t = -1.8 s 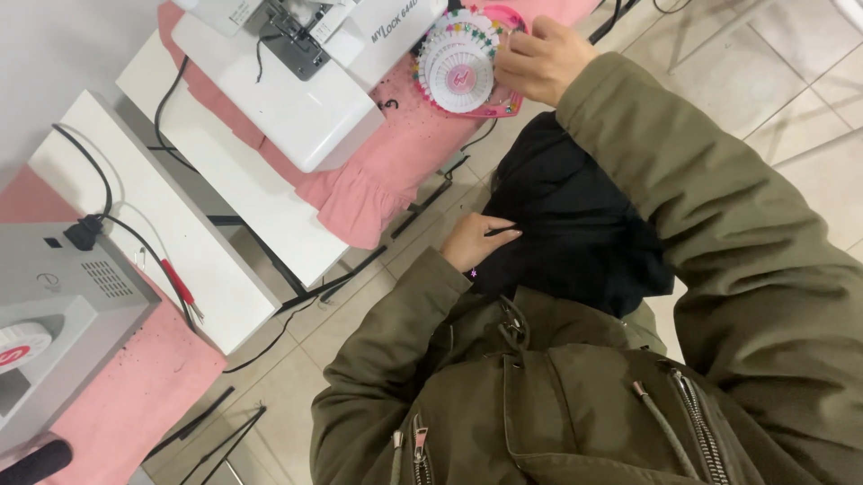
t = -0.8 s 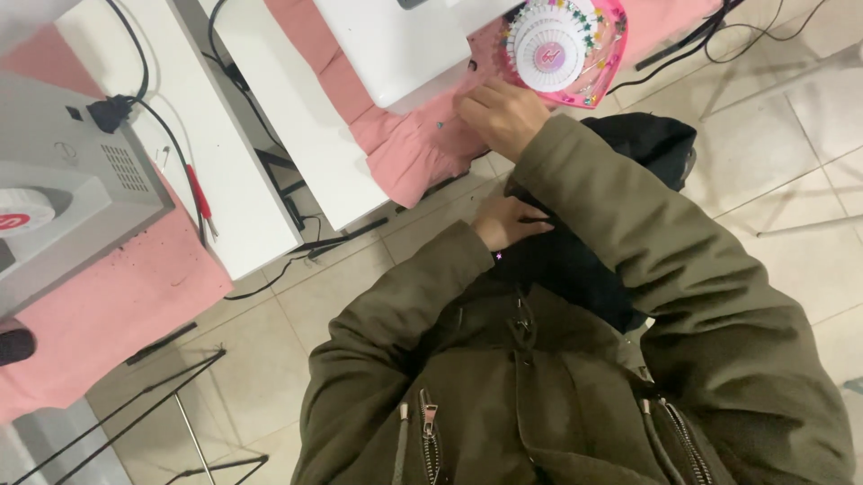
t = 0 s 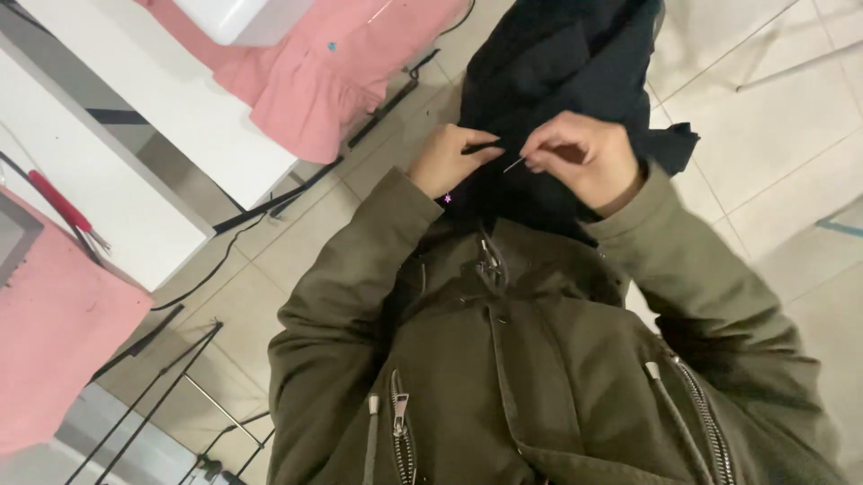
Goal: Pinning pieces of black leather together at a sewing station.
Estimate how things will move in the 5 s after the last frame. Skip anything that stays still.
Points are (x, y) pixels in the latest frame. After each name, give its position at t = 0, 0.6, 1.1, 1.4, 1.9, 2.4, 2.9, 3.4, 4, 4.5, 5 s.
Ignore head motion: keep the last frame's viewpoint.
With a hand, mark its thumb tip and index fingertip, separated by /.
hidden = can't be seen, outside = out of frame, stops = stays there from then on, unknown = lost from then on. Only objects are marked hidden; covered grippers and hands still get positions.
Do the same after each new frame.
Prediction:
black garment: (560, 88) (580, 124) (583, 129) (587, 130) (591, 136) (589, 134) (589, 114) (590, 116) (575, 127) (558, 189) (556, 201)
white-headed sewing pin: (515, 164) (499, 186) (503, 169) (499, 180) (507, 182) (507, 186) (523, 201) (510, 200) (495, 200) (502, 191) (496, 194)
left hand: (499, 157)/(496, 145) (493, 183)/(473, 158) (478, 178)/(470, 165) (483, 171)/(476, 164) (490, 174)/(476, 175) (479, 180)/(486, 176) (500, 182)/(506, 171) (550, 186)/(544, 147) (528, 173)/(524, 160) stops
right hand: (535, 154)/(531, 148) (520, 179)/(520, 168) (521, 175)/(523, 168) (517, 192)/(518, 184) (515, 190)/(518, 181) (514, 194)/(519, 187) (563, 180)/(567, 132) (573, 188)/(585, 162) (569, 172)/(588, 160) (437, 18)/(425, 5) (431, 11)/outside

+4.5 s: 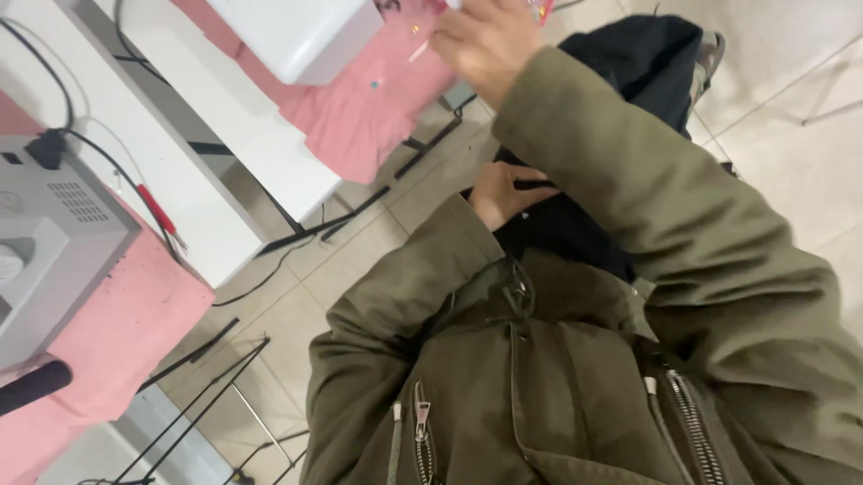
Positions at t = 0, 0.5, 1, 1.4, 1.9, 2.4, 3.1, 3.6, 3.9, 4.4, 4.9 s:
black garment: (580, 216) (577, 227) (596, 153) (603, 165) (607, 163) (605, 164) (593, 158) (596, 160) (601, 161) (601, 159) (579, 193)
white-headed sewing pin: (525, 216) (518, 218) (511, 221) (510, 222) (521, 232) (515, 230) (507, 237) hidden hidden hidden hidden
teal heart-headed sewing pin: hidden hidden (541, 208) (549, 205) (550, 212) (548, 215) (541, 229) (552, 219) (558, 213) (569, 204) (585, 282)
left hand: (547, 195)/(543, 185) (549, 199)/(546, 187) (539, 196)/(540, 186) (539, 190)/(540, 187) (551, 200)/(548, 193) (536, 196)/(544, 192) (535, 207)/(550, 194) (577, 221)/(566, 208) (578, 249)/(594, 236) (565, 244)/(581, 235) (538, 241)/(529, 224)
right hand: (465, 60)/(455, 50) (461, 54)/(452, 40) (562, 212)/(564, 202) (571, 218)/(577, 211) (563, 222)/(567, 213) (565, 226)/(571, 218) (599, 218)/(603, 188) (606, 220)/(607, 201) (595, 225)/(569, 220) (612, 202)/(603, 192) (675, 442)/(670, 424)

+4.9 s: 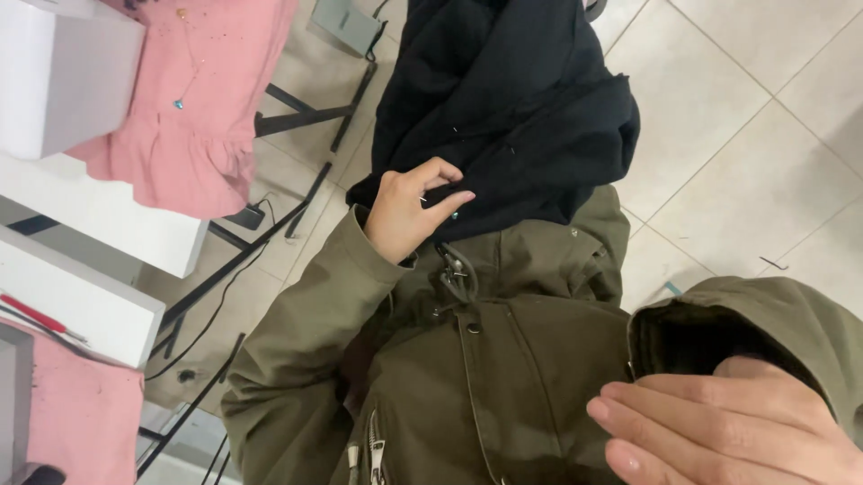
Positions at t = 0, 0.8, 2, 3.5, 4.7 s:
black garment: (499, 121) (496, 96) (493, 86) (505, 75) (498, 86)
teal heart-headed sewing pin: (534, 224) (608, 453) (490, 186) (491, 135) (495, 190)
left hand: (469, 194)/(454, 177) (465, 176)/(447, 140) (453, 160)/(447, 129) (476, 139)/(470, 125) (460, 176)/(469, 150)
right hand: (613, 443)/(604, 423) (544, 143)/(546, 123) (510, 184)/(500, 175) (509, 143)/(506, 134) (568, 146)/(558, 98)

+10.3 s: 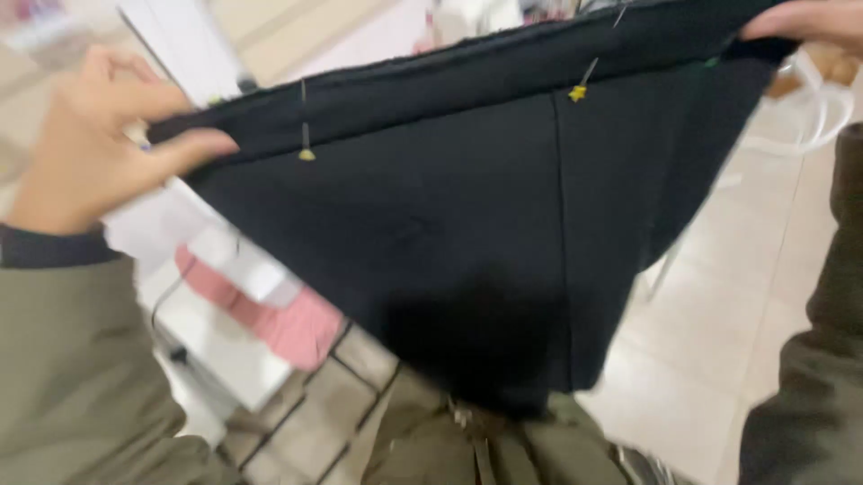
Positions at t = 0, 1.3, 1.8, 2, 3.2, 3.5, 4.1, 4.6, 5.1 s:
black garment: (485, 202) (483, 397) (487, 404) (488, 407) (477, 393) (464, 401) (459, 404) (463, 400) (468, 398)
left hand: (221, 153)/(196, 121) (416, 426)/(403, 411) (372, 477)/(349, 471) (379, 459)/(357, 461) (442, 406)/(430, 399) (444, 411)/(434, 399) (436, 392)/(431, 387) (445, 395)/(441, 385) (441, 391)/(447, 383)
right hand: (695, 78)/(699, 49) (577, 379)/(579, 362) (647, 367)/(649, 355) (615, 364)/(619, 350) (448, 481)/outside (449, 386)/(443, 373) (459, 406)/(453, 392) (459, 402)/(455, 391) (449, 391)/(446, 384)

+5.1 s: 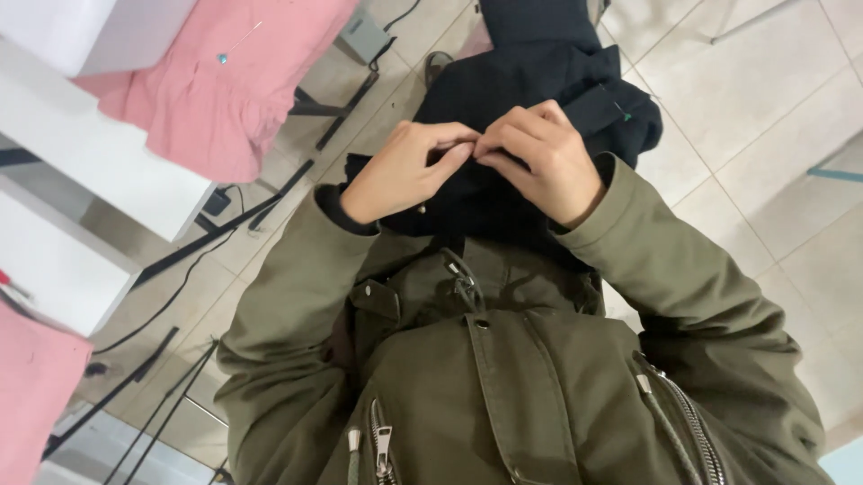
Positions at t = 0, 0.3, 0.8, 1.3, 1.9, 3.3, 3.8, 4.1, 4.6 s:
black garment: (512, 175) (526, 153) (519, 156) (534, 156) (524, 159) (496, 132) (494, 136) (491, 149) (483, 124)
left hand: (472, 152)/(483, 140) (501, 195)/(495, 170) (466, 227)/(483, 210) (430, 211)/(438, 203) (435, 177)/(418, 169) (432, 161)/(419, 155) (431, 160)/(417, 154) (430, 166)/(416, 161) (423, 157)/(410, 153)
right hand: (486, 157)/(486, 148) (559, 125)/(556, 91) (627, 177)/(626, 142) (648, 233)/(674, 212) (670, 107)/(697, 102) outside outside unknown

